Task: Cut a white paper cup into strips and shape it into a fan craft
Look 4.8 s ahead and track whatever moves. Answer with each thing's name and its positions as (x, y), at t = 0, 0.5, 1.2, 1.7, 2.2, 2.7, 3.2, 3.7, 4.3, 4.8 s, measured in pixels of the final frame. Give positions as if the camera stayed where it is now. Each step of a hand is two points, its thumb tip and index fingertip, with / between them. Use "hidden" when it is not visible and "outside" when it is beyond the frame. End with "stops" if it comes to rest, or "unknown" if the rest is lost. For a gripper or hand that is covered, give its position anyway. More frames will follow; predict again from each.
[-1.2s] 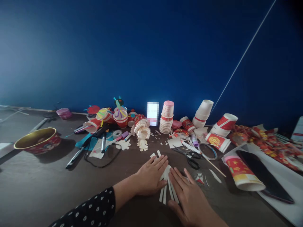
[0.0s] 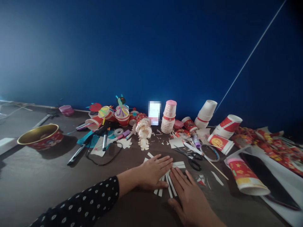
white paper cup cut into a fan of strips: (166, 170) (167, 168) (166, 165) (165, 166) (166, 170) (168, 170) (165, 172) (165, 174) (171, 176) (173, 174)
left hand: (170, 188)/(176, 165) (163, 164)/(167, 150) (167, 200)/(171, 164) (164, 174)/(165, 155) (179, 185)/(186, 165) (181, 197)/(184, 167) (179, 149)/(177, 138) (187, 184)/(188, 162) (183, 142)/(176, 126) (191, 182)/(192, 160)
right hand: (171, 199)/(169, 175) (177, 188)/(176, 167) (169, 196)/(166, 170) (172, 192)/(168, 172) (195, 175)/(185, 167) (202, 170)/(192, 162) (207, 169)/(197, 162) (208, 169)/(198, 161) (213, 169)/(202, 161) (211, 168)/(201, 160)

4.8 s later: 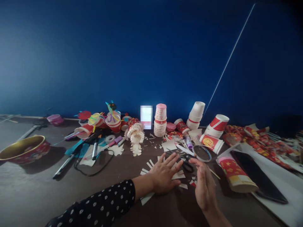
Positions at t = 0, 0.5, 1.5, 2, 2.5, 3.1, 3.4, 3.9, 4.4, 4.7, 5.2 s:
white paper cup cut into a fan of strips: (163, 178) (163, 184) (163, 184) (163, 176) (165, 177) (164, 175) (163, 174) (162, 173) (161, 174) (160, 175) (162, 173)
left hand: (183, 184)/(183, 161) (175, 173)/(179, 151) (162, 149)/(161, 136) (179, 189)/(181, 166) (177, 169)/(170, 153) (178, 182)/(181, 164) (179, 183)/(180, 164) (166, 149)/(164, 136) (171, 182)/(179, 166) (170, 174)/(169, 155) (172, 172)/(176, 153)
right hand: (200, 168)/(191, 160) (207, 168)/(197, 159) (214, 167)/(203, 157) (212, 166)/(201, 157) (211, 167)/(200, 157) (211, 167)/(199, 157) (205, 165)/(195, 157) (208, 166)/(198, 158) (205, 165)/(197, 156) (208, 165)/(199, 156) (208, 165)/(200, 157)

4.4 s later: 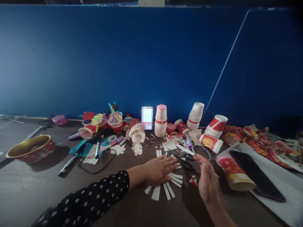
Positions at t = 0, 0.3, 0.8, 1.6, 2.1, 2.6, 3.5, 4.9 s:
left hand: (172, 180)/(179, 165) (171, 173)/(169, 155) (172, 170)/(176, 152) (173, 162)/(160, 150) (175, 186)/(180, 169) (174, 169)/(166, 152) (172, 183)/(177, 166) (175, 177)/(168, 157)

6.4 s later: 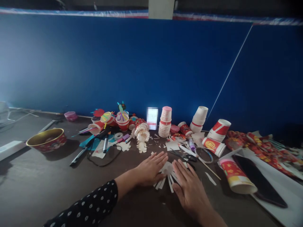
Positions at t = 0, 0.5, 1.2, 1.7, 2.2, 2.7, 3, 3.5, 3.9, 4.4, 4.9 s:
left hand: (166, 177)/(169, 158) (166, 183)/(168, 163) (162, 199)/(168, 172) (164, 199)/(169, 172) (167, 199)/(168, 173) (166, 202)/(164, 172) (167, 202)/(164, 172) (169, 190)/(167, 168) (169, 199)/(168, 169) (170, 199)/(171, 171) (170, 200)/(171, 171)
right hand: (173, 183)/(172, 164) (168, 188)/(168, 170) (168, 195)/(165, 175) (168, 190)/(165, 174) (167, 188)/(165, 174) (166, 190)/(165, 174) (166, 182)/(165, 172) (169, 182)/(166, 168) (164, 184)/(166, 167) (169, 180)/(167, 169) (173, 172)/(170, 163)

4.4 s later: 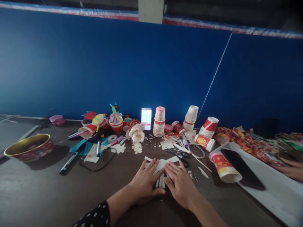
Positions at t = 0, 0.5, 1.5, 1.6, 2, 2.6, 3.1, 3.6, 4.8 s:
right hand: (165, 177)/(162, 167) (168, 169)/(165, 161) (166, 173)/(166, 158) (167, 173)/(166, 159) (165, 176)/(163, 166) (166, 173)/(164, 165) (167, 178)/(164, 183) (160, 189)/(160, 168) (161, 185)/(161, 171)

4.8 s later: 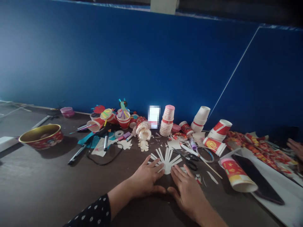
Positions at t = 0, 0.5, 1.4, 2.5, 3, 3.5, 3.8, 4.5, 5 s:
left hand: (167, 194)/(167, 173) (167, 189)/(168, 175) (169, 204)/(171, 172) (163, 193)/(166, 171) (165, 176)/(162, 177) (166, 171)/(162, 175) (165, 168)/(161, 172) (165, 167)/(161, 171) (162, 164)/(160, 168)

